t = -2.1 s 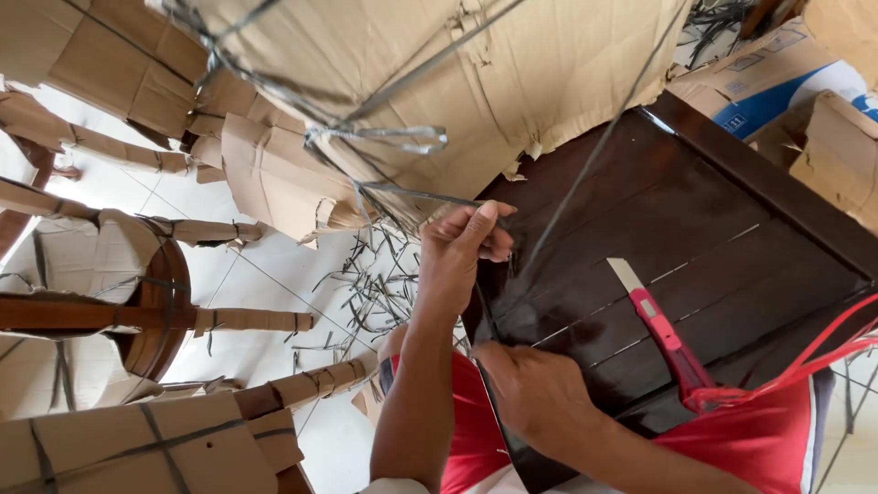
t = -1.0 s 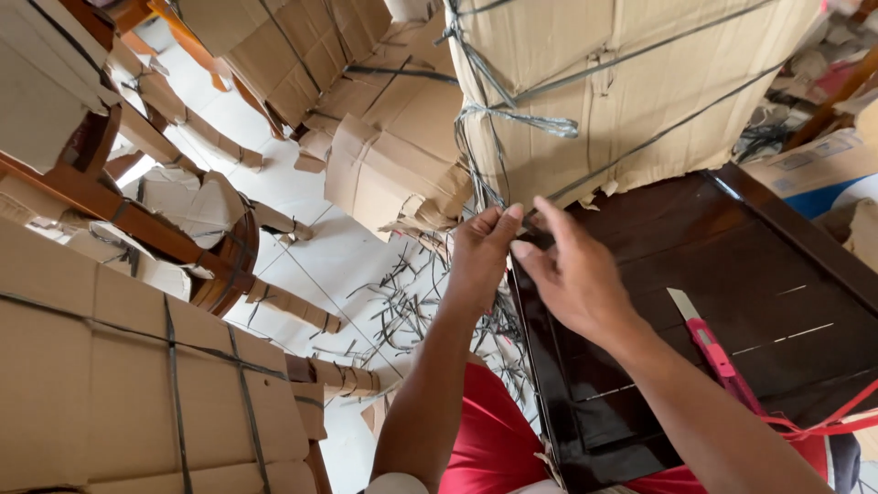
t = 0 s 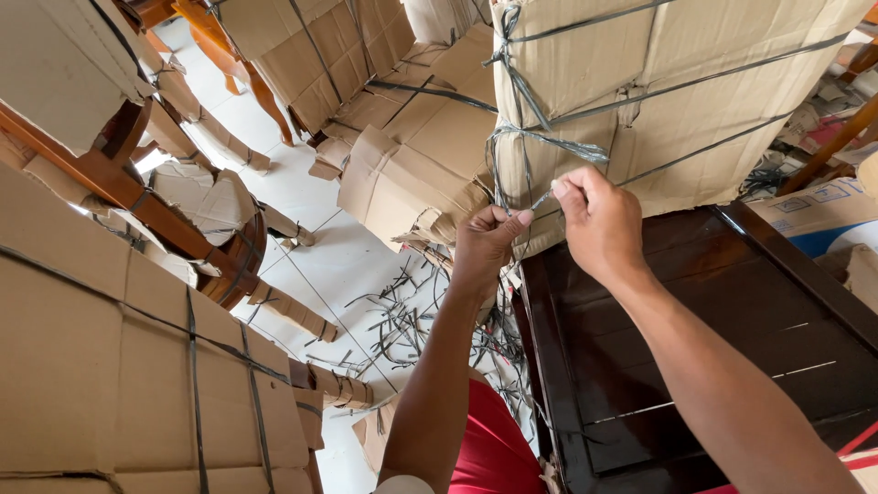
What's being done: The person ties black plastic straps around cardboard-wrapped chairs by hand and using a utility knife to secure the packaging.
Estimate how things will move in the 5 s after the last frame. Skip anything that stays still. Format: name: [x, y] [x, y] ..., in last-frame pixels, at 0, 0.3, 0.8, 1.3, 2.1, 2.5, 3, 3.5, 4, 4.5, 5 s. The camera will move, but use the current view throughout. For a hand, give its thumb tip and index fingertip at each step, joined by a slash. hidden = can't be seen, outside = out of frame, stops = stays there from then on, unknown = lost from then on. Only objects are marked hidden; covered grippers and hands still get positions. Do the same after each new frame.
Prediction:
black plastic strap: [530, 209] [524, 220] [530, 226] [525, 216] [520, 198] [515, 204] [512, 201] [519, 184] [525, 192] [524, 195] [526, 209]
left hand: [530, 210]/[520, 220] [525, 222]/[514, 231] [525, 222]/[518, 230] [523, 209]/[509, 230] [498, 182]/[497, 184] [500, 181]/[502, 184] [497, 186]/[495, 208] [495, 161]/[492, 192] [499, 179]/[493, 193] [506, 210]/[504, 217] [518, 209]/[522, 221]
right hand: [557, 185]/[558, 189] [581, 188]/[591, 172] [534, 243]/[533, 218] [563, 211]/[549, 237] [552, 222]/[571, 250] [526, 246]/[541, 273] [509, 234]/[514, 245] [546, 180]/[540, 202] [571, 193]/[554, 204] [540, 226]/[537, 217] [544, 268]/[534, 258]

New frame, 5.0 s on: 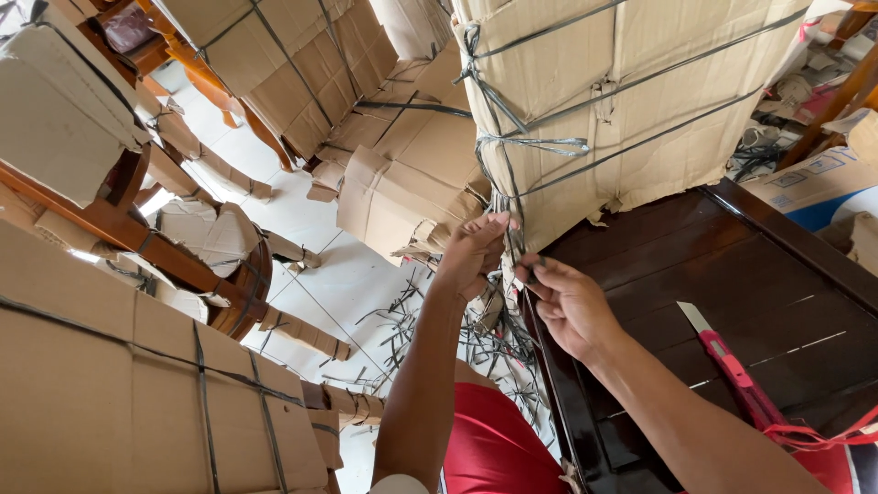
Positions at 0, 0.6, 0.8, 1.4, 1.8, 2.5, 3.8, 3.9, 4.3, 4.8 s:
black plastic strap: [513, 214] [507, 214] [507, 211] [504, 199] [506, 201] stops
left hand: [505, 215]/[510, 226] [508, 226]/[514, 243] [517, 227]/[523, 244] [466, 222]/[475, 221] [474, 230]/[477, 225] [474, 231]/[480, 230] [524, 224]/[514, 239] [526, 226]/[516, 240] [504, 228]/[496, 239] [510, 227]/[505, 238]
right hand: [537, 270]/[527, 261] [516, 228]/[512, 233] [506, 218]/[503, 224] [524, 223]/[511, 216] [549, 251]/[535, 234] [528, 256]/[509, 241] [520, 215]/[523, 219] [504, 213]/[507, 220] [521, 208]/[515, 220] [513, 209]/[511, 221]

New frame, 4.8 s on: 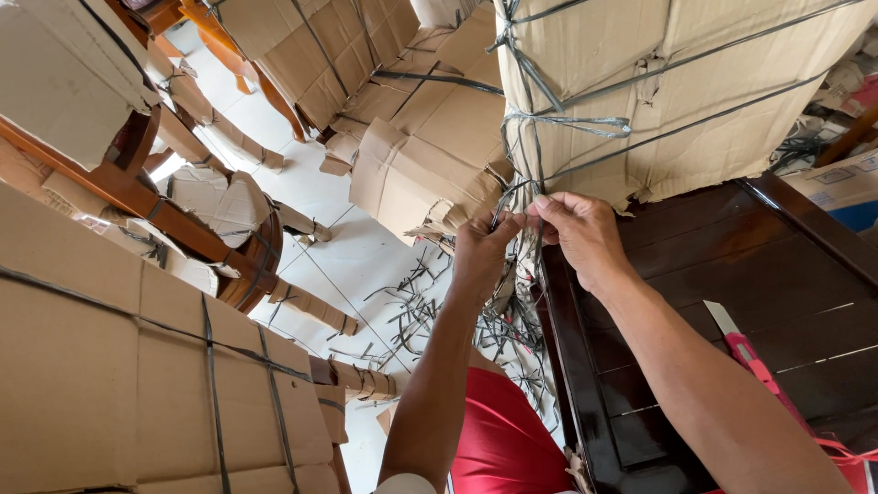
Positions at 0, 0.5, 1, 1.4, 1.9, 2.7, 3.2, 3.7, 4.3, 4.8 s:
left hand: [532, 215]/[526, 226] [542, 193]/[543, 199] [506, 197]/[510, 199] [501, 220]/[497, 214] [526, 221]/[527, 215] [513, 209]/[514, 208] [509, 217]/[512, 221] [514, 217]/[516, 222] [516, 222]/[520, 225] [519, 222]/[522, 227]
right hand: [536, 195]/[533, 208] [538, 200]/[533, 212] [560, 190]/[549, 205] [556, 200]/[541, 207] [528, 224]/[512, 201] [541, 223]/[517, 203] [542, 225]/[522, 209] [525, 215]/[516, 210] stops

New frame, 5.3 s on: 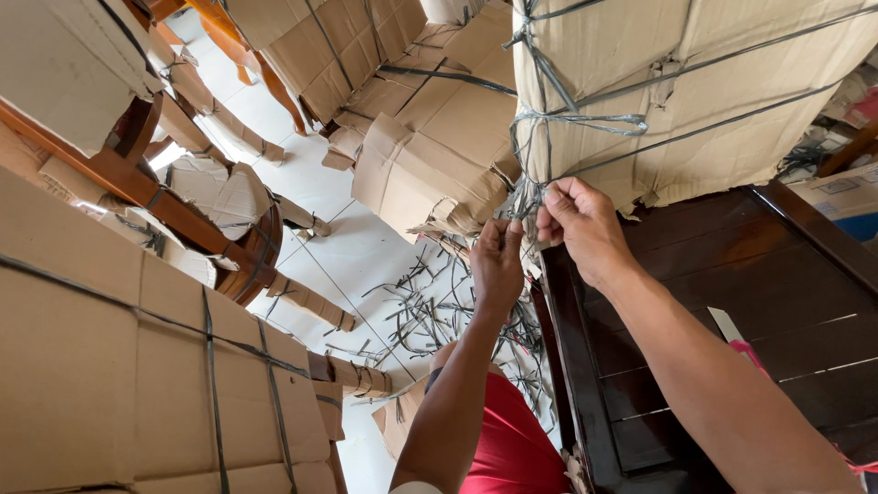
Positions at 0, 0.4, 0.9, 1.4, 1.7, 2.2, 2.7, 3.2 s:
black plastic strap: [531, 195] [532, 195] [527, 196] [539, 190] [534, 194] [545, 175] stops
left hand: [513, 220]/[519, 233] [504, 223]/[512, 239] [463, 194]/[472, 221] [483, 195]/[497, 222] [472, 249]/[476, 269] [490, 252]/[457, 228] [553, 204]/[531, 200] [566, 193]/[544, 173]
right hand: [548, 190]/[540, 199] [573, 170]/[565, 180] [579, 173]/[573, 183] [596, 155]/[595, 160] [650, 183]/[635, 173] [865, 312]/[817, 296] unknown

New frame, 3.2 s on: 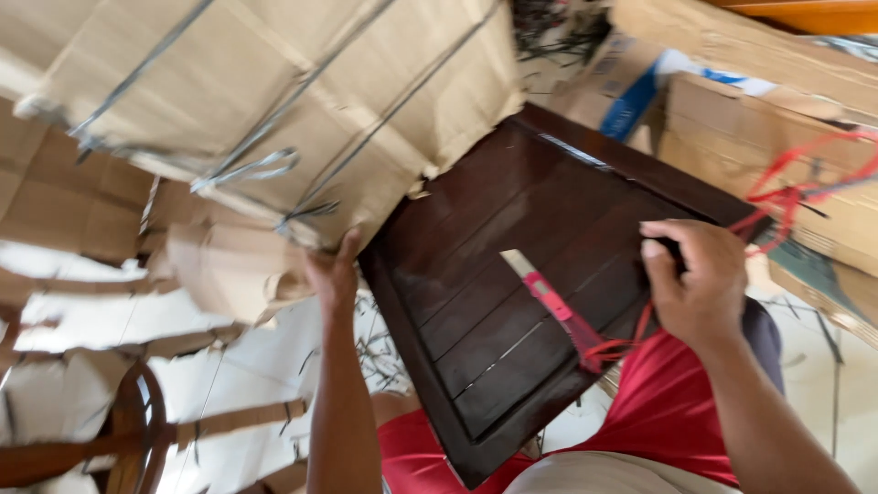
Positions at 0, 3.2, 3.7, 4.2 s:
dark wooden chair with cardboard-wrapped backrest: [473, 220] [504, 266] stops
short black plastic strap piece: hidden [415, 375] [336, 378] [366, 403]
left hand: [349, 225]/[326, 214] [446, 392]/[437, 390] [332, 366]/[334, 367] [360, 410]/[344, 400]

